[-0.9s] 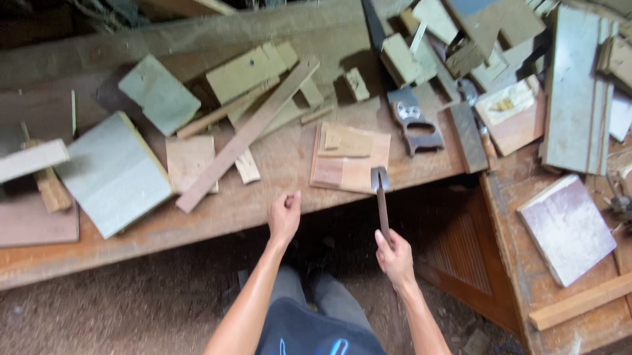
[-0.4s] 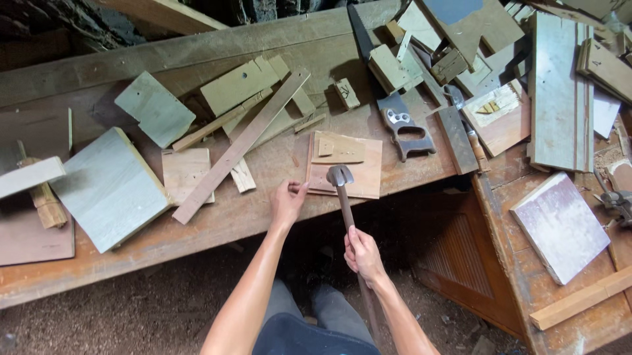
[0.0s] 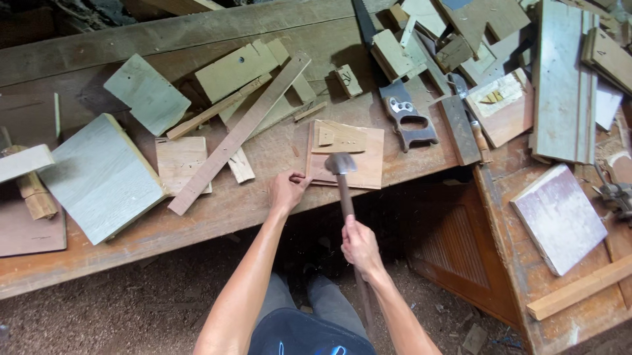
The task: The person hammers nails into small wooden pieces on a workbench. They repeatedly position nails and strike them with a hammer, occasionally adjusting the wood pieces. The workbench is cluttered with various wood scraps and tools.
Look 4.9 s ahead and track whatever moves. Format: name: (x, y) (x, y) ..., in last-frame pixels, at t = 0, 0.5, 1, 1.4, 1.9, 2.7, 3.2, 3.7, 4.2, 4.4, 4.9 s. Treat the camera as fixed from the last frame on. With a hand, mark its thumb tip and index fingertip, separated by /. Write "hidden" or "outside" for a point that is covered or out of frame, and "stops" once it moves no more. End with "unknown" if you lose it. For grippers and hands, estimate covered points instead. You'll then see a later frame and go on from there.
right hand: (353, 215)/(347, 237) (348, 222)/(348, 244) (345, 214)/(344, 238) (342, 213)/(342, 238) (350, 212)/(344, 235) (344, 213)/(346, 238) (343, 207)/(338, 231) (340, 212)/(338, 236) (347, 208)/(342, 232) (343, 211)/(344, 236) (346, 216)/(342, 238)

